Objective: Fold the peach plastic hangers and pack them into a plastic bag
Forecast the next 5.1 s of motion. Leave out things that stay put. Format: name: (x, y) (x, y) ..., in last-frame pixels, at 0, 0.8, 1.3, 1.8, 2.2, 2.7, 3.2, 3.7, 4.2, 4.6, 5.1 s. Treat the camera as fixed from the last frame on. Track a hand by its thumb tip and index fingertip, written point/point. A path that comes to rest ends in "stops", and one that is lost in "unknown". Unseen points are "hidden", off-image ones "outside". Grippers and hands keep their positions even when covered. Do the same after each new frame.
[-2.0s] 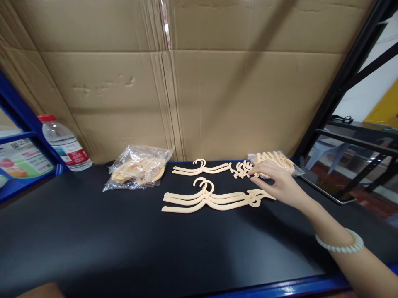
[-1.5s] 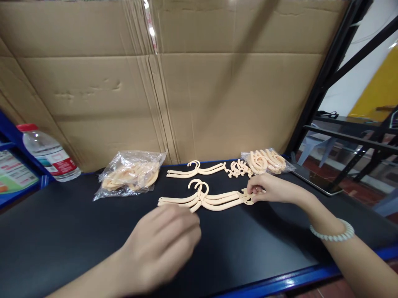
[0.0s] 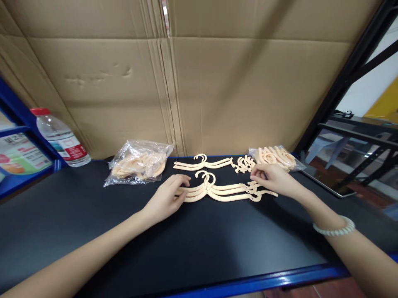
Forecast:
peach plastic hanger: (204, 166) (204, 166) (205, 167) (209, 173) (209, 182) (208, 185) (208, 186) (207, 180) (202, 172) (209, 194) (209, 197)
peach hanger end piece: hidden hidden (257, 156) (251, 167) (256, 167) (255, 171) (254, 174) (258, 173) (259, 170) (265, 193) hidden
left hand: (185, 190)/(189, 188) (196, 169)/(195, 164) (191, 167)/(191, 169) (191, 183)/(195, 179) (192, 192)/(199, 182) (193, 190)/(200, 186) (193, 190)/(200, 188) (194, 191)/(200, 187) (191, 188)/(197, 181) (187, 205)/(193, 203) (190, 208)/(194, 199)
right hand: (252, 177)/(253, 179) (235, 171)/(233, 173) (253, 153)/(247, 151) (251, 168)/(249, 168) (251, 170)/(252, 168) (248, 185)/(249, 185) (249, 188)/(252, 186) (246, 185)/(252, 185) (257, 167)/(252, 169) (266, 196)/(265, 193) (245, 217)/(232, 185)

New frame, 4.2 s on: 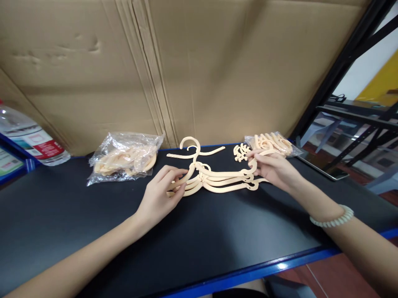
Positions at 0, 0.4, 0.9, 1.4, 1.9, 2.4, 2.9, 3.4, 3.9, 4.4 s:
peach plastic hanger: (194, 165) (203, 188) (203, 190) (203, 184) stops
peach hanger end piece: (256, 159) (262, 182) hidden hidden hidden hidden hidden hidden (258, 181) (258, 181)
left hand: (183, 182)/(189, 175) (180, 201)/(186, 198) (184, 203)/(187, 193) (187, 195)/(189, 178) (188, 194)/(190, 178) (184, 187)/(187, 175) (161, 176)/(166, 167) (163, 176)/(167, 173) (161, 176)/(167, 173) (173, 167)/(179, 160)
right hand: (254, 156)/(248, 158) (263, 185)/(262, 183) (242, 208)/(228, 176) (234, 191)/(224, 176) (233, 187)/(225, 174) (235, 187)/(226, 174) (239, 178)/(232, 176) (238, 181)/(235, 184) (227, 236)/(213, 236) (229, 236)/(215, 235)

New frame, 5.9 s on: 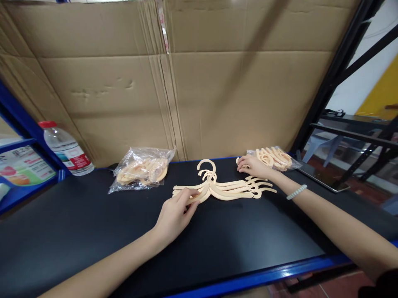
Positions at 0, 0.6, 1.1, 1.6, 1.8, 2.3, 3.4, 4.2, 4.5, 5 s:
peach plastic hanger: (208, 181) (205, 183) (203, 182) (204, 186) (205, 186) (206, 190) (207, 187) (207, 187) (206, 183) (209, 182)
peach hanger end piece: (240, 161) (245, 162) (240, 167) (251, 164) (251, 168) (246, 175) (247, 170) (246, 171) (250, 167) (260, 167)
right hand: (239, 170)/(237, 172) (239, 164)/(237, 163) (253, 162)/(246, 162) (246, 175)/(248, 174) (246, 178)/(246, 182) (243, 179)/(247, 186) (243, 181)/(245, 185) (243, 182)/(244, 185) (242, 181)/(246, 182) (258, 166)/(255, 168)

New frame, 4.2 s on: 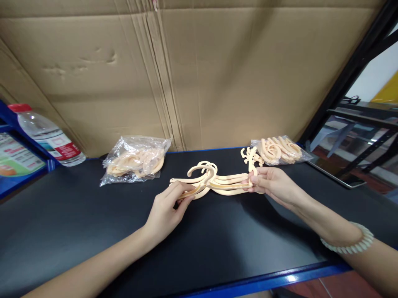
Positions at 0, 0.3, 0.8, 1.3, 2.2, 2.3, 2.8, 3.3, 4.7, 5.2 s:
peach plastic hanger: (206, 182) (205, 177) (208, 177) (211, 196) (212, 189) (213, 187) stops
peach hanger end piece: (252, 166) (257, 160) (268, 160) (267, 185) (261, 185) (261, 182) (268, 183) (266, 184) (270, 183) (270, 183)
left hand: (191, 195)/(194, 192) (192, 196)/(195, 191) (186, 194)/(187, 193) (188, 208)/(195, 204) (191, 199)/(195, 198) (192, 199)/(197, 196) (194, 204)/(202, 197) (193, 203)/(198, 200) (199, 220)/(209, 222) (200, 220)/(209, 222)
right hand: (247, 178)/(249, 180) (246, 176)/(251, 177) (266, 160)/(262, 161) (264, 180)/(265, 179) (257, 192)/(261, 193) (257, 189)/(262, 190) (262, 166)/(267, 171) (268, 185)/(269, 183) (256, 214)/(247, 221) (254, 216)/(246, 225)

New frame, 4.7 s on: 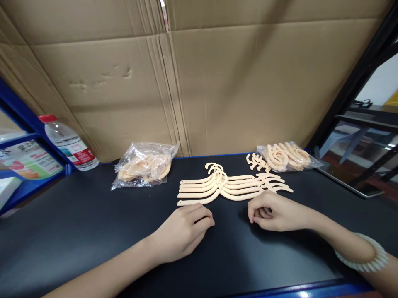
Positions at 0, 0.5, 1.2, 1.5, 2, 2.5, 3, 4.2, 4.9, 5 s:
peach plastic hanger: (220, 191) (220, 191) (220, 191) (220, 191) (220, 191) (220, 191) (220, 191) (245, 180) (246, 190) (244, 190)
peach hanger end piece: (278, 189) (278, 189) (278, 189) (278, 189) (278, 189) (278, 189) (278, 189) hidden (291, 185) (291, 188)
peach hanger end piece: hidden hidden hidden hidden (250, 160) (249, 154) (192, 203) (175, 181) (175, 185) (173, 186)
left hand: (206, 226)/(215, 228) (206, 226)/(215, 228) (207, 225)/(215, 225) (206, 224)/(216, 225) (208, 231)/(216, 233) (213, 240)/(224, 239) (205, 208)/(203, 210) (187, 190)/(186, 193) (192, 200)/(184, 200) (191, 199)/(183, 200)
right hand: (263, 222)/(255, 229) (262, 224)/(253, 233) (242, 213)/(244, 217) (250, 185)/(247, 189) (253, 167)/(249, 169) (249, 154)/(244, 157) (212, 218)/(213, 215) (249, 186)/(246, 183) (250, 192)/(246, 192) (249, 194)/(245, 193)

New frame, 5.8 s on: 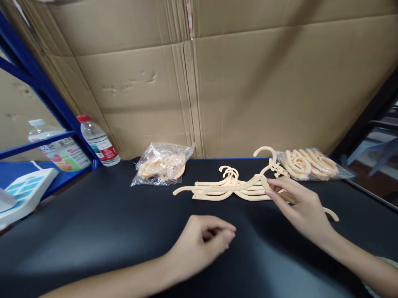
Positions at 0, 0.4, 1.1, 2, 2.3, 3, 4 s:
peach plastic hanger: (233, 190) (233, 190) (233, 176) stops
peach plastic hanger: (261, 176) (241, 199) (233, 181) (240, 195) stops
peach plastic hanger: (232, 185) (232, 185) (232, 172) stops
peach plastic hanger: (231, 182) (231, 182) (232, 169) stops
peach plastic hanger: (229, 179) (229, 179) (231, 166) stops
peach hanger end piece: (296, 194) (296, 194) (292, 186) stops
peach hanger end piece: (327, 212) (315, 211) (297, 192) (320, 207) (316, 207) (309, 206) (309, 206)
peach hanger end piece: (189, 190) (179, 226) (185, 192) (187, 201) (189, 200) (185, 206) (185, 206)
peach hanger end piece: hidden hidden hidden hidden hidden (279, 164) (226, 197)
left hand: (230, 230)/(237, 231) (237, 268)/(241, 224) (234, 228)/(227, 195) (236, 249)/(234, 211) (232, 243)/(237, 212) (232, 238)/(232, 208) (238, 230)/(236, 206)
right hand: (268, 191)/(264, 186) (256, 208)/(253, 209) (248, 190)/(240, 189) (263, 206)/(260, 209) (265, 192)/(262, 191) (282, 167)/(279, 172) (247, 203)/(246, 202)

